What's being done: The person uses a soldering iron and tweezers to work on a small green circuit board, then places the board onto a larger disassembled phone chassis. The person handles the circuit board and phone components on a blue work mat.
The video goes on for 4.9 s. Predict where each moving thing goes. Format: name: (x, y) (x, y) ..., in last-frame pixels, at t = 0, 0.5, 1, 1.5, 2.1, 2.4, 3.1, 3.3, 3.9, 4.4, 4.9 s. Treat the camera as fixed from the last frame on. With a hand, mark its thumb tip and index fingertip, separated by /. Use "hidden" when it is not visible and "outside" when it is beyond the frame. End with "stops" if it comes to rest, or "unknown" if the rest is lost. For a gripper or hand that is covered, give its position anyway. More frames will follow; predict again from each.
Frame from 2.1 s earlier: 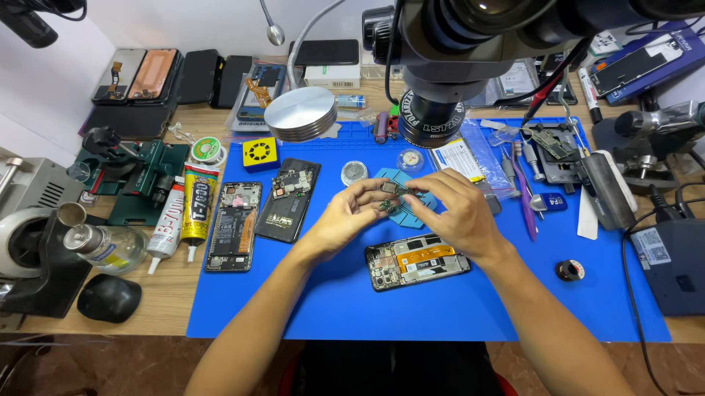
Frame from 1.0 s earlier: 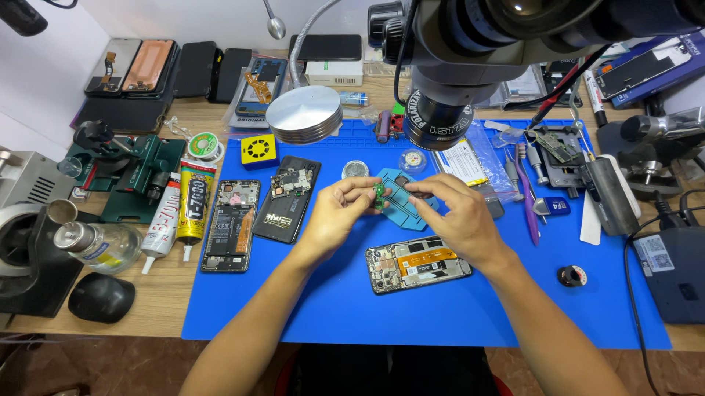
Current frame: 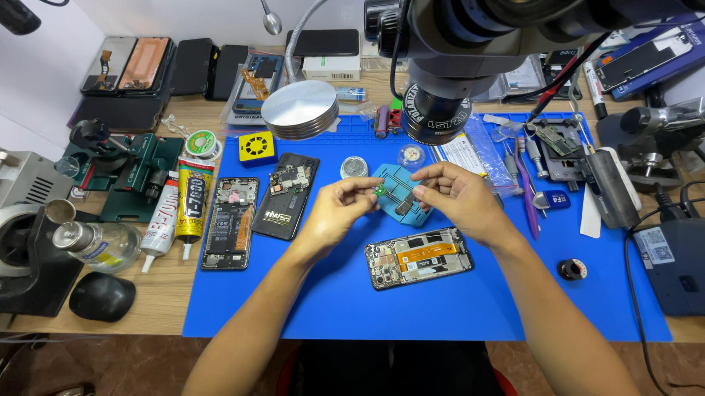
small green circuit board: (380, 194) (379, 191) (380, 191) (425, 221) (449, 218) (445, 215) (438, 214) (437, 212) (442, 227) (455, 238) (482, 241)
black phone speaker module: (408, 204) (402, 200) (405, 205) (456, 251) (469, 255) (455, 252) (442, 244) (452, 236) (460, 243) (474, 256) (500, 264)
left hand: (377, 199)/(379, 182) (375, 199)/(383, 181) (374, 197)/(378, 177) (424, 223)/(428, 207) (453, 222)/(455, 193) (450, 218)/(450, 198) (439, 212)/(439, 196) (436, 206)/(435, 192) (436, 220)/(438, 210) (449, 233)/(453, 220) (446, 284)/(449, 222)
right hand: (416, 188)/(412, 175) (417, 187)/(411, 181) (420, 201)/(415, 194) (474, 243)/(467, 230) (479, 244)/(477, 220) (464, 236)/(463, 221) (446, 223)/(444, 210) (455, 209)/(450, 196) (458, 221)/(453, 208) (462, 243)/(463, 215) (489, 251)/(487, 225)

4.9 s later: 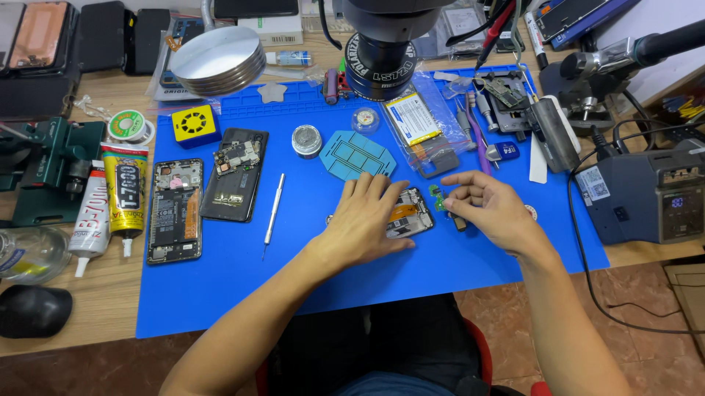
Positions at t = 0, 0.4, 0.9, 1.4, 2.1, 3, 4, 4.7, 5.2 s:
small green circuit board: (438, 199) (425, 206) (418, 212) (420, 213) (420, 209) (403, 216) (401, 214) (403, 222) (403, 220)
black phone speaker module: (457, 219) (447, 226) (441, 232) (444, 234) (440, 232) (418, 239) stops
open phone chassis with orange flex cable: (383, 218) (361, 227) stops
left hand: (407, 246)/(405, 184) (381, 255)/(389, 198) (385, 229)/(400, 204) (387, 227)/(397, 217) (400, 214)/(395, 215) (393, 217)/(387, 218) (383, 208)/(389, 202) (387, 215)/(398, 216) (384, 211)/(399, 216)
right hand: (446, 208)/(442, 183) (432, 213)/(424, 205) (427, 220)/(419, 210) (431, 217)/(422, 213) (429, 214)/(423, 205) (412, 219)/(406, 212) (404, 218)/(402, 201) (415, 218)/(409, 204) (428, 230)/(409, 227)

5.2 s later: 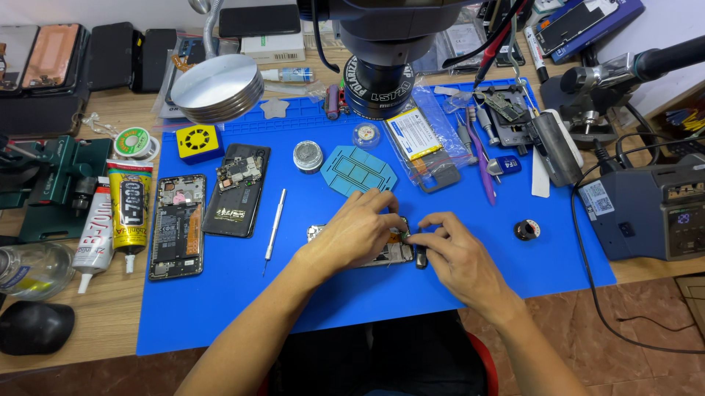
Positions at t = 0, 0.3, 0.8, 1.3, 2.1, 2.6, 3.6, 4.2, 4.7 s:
left hand: (384, 226)/(400, 230) (380, 219)/(398, 214) (384, 220)/(397, 226) (383, 220)/(398, 225) (339, 166)/(350, 155) (389, 248)/(386, 227) (348, 198)/(348, 196) (343, 200)/(346, 198) (354, 224)/(357, 218)
right hand: (429, 245)/(410, 242) (425, 246)/(406, 241) (426, 245)/(407, 240) (428, 243)/(410, 238) (414, 195)/(406, 190) (417, 186)/(414, 182) (380, 274)/(401, 268) (418, 232)/(427, 237) (415, 216)/(418, 215)

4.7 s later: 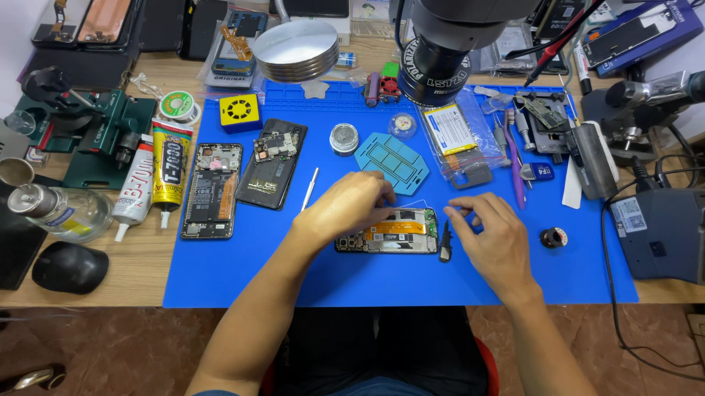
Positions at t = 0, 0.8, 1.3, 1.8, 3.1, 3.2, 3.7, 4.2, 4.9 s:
left hand: (386, 209)/(388, 204) (380, 186)/(383, 184) (417, 237)/(418, 220) (421, 238)/(424, 223) (417, 233)/(418, 234) (416, 231)/(417, 231) (419, 233)/(421, 232) stops
right hand: (448, 208)/(452, 207) (430, 200)/(431, 200) (453, 207)/(451, 204) (457, 207)/(455, 204) (459, 209)/(455, 205) (458, 209)/(454, 205) (454, 210)/(453, 206) (453, 210)/(452, 206) (442, 225)/(441, 220)

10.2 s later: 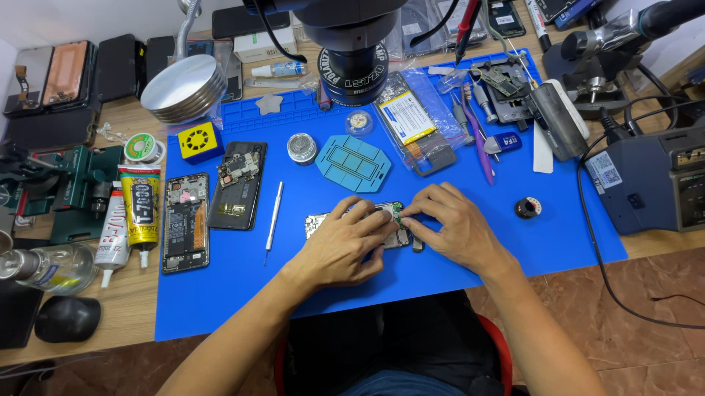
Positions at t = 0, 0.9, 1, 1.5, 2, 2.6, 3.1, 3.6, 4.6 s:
left hand: (382, 248)/(392, 226) (382, 254)/(385, 232) (383, 254)/(387, 230) (386, 230)/(389, 219) (388, 228)/(388, 220) (387, 230)/(387, 226) (386, 229)/(387, 228) (390, 235)/(387, 230) (388, 250)/(385, 234)

